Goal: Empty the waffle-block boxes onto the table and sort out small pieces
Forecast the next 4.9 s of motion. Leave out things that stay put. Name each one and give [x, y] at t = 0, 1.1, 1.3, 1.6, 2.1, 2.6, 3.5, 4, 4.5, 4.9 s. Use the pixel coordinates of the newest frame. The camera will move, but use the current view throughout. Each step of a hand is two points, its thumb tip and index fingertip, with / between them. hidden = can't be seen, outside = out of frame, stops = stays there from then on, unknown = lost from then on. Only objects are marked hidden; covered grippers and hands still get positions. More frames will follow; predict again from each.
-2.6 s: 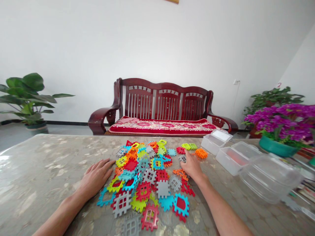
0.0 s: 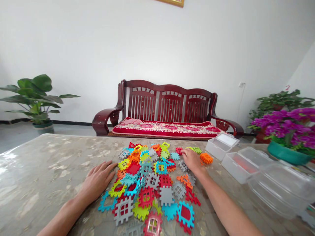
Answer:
orange window waffle block: [171, 168] [171, 168] [171, 168] [171, 168] hidden hidden hidden [177, 165] [176, 160] [178, 157]
right hand: [184, 154]/[180, 154] [193, 160]/[190, 156] [194, 163]/[190, 159] [189, 162]/[184, 161] [171, 170]/[170, 158] [173, 167]/[170, 164] [173, 170]/[169, 159] [176, 169]/[171, 158] [182, 163]/[172, 152] [183, 157]/[176, 150]

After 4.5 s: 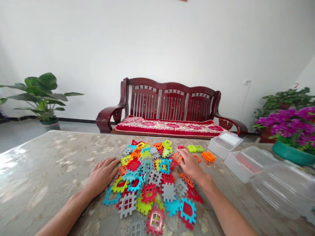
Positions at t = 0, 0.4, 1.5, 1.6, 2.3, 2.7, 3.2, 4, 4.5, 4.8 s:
orange window waffle block: [178, 157] [180, 154] [194, 157] [195, 157] [193, 157] [194, 158] [194, 157] [193, 159] stops
right hand: [184, 161]/[174, 150] [185, 155]/[178, 148] [197, 159]/[197, 153] [199, 160]/[196, 152] [192, 159]/[194, 157] [194, 158]/[194, 153] [194, 159]/[194, 154] [191, 159]/[195, 158] [174, 164]/[172, 156] [161, 180]/[161, 157]

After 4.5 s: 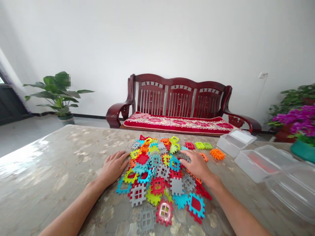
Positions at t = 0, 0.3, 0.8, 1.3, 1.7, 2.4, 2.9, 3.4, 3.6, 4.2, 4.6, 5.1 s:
blue frame waffle block: [175, 164] [174, 164] [180, 159] [183, 162] [186, 165] stops
red solid waffle block: hidden hidden hidden [167, 160] [176, 153] [176, 164] stops
orange frame waffle block: hidden hidden hidden hidden hidden hidden [175, 151] [183, 152] [183, 152] [214, 147] [218, 152] [218, 152]
right hand: [182, 160]/[180, 152] [169, 174]/[168, 153] [180, 160]/[177, 149] [167, 161]/[164, 150] [178, 150]/[174, 146] [173, 153]/[171, 146] [175, 149]/[172, 149] [185, 154]/[182, 148] [181, 155]/[180, 146] [209, 147]/[213, 143] [217, 152]/[224, 149] [201, 151]/[201, 147]

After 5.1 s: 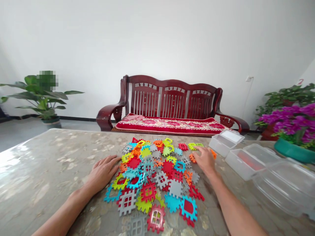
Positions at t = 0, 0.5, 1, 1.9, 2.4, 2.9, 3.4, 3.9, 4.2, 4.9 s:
orange arched-window waffle block: [158, 143] [158, 143] [159, 144] [165, 149] [210, 148] [209, 153] stops
left hand: [118, 164]/[121, 159] [114, 163]/[117, 157] [114, 163]/[118, 157] [113, 163]/[118, 157] [114, 163]/[117, 157] [114, 163]/[117, 157] [113, 163]/[115, 156] [117, 158]/[120, 152] [118, 160]/[122, 154] [119, 159]/[123, 153]
right hand: [194, 152]/[194, 148] [160, 165]/[161, 163] [162, 148]/[160, 138] [171, 152]/[164, 144] [208, 149]/[213, 144] [209, 153]/[217, 148] [207, 155]/[218, 148] [194, 153]/[192, 149] [188, 156]/[184, 153] [188, 162]/[182, 155]

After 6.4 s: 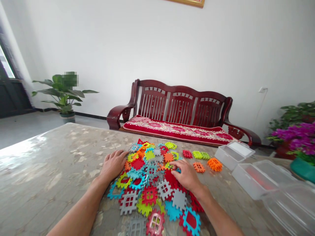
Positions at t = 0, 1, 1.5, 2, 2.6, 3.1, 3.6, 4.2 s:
red solid waffle block: [170, 176] [179, 162] [187, 152] stops
right hand: [174, 170]/[169, 165] [178, 165]/[180, 158] [186, 152]/[192, 148] [181, 165]/[180, 157] [171, 159]/[168, 158] unknown

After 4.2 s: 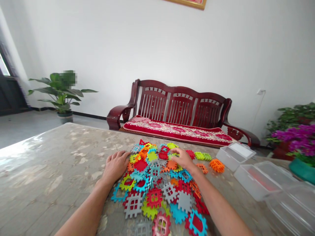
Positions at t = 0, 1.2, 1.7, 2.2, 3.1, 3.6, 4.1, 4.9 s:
red waffle block: [163, 155] [177, 156] [189, 154] [189, 154] [191, 154] [191, 154] hidden hidden
red window waffle block: [165, 149] [165, 149] [165, 149] [165, 149] [172, 147] [177, 157] [190, 151] [188, 152]
right hand: [173, 157]/[170, 151] [175, 160]/[176, 154] [189, 151]/[190, 150] [188, 148]/[190, 146] [175, 148]/[171, 146] [180, 162]/[174, 154] [189, 151]/[193, 147] [185, 153]/[190, 147]

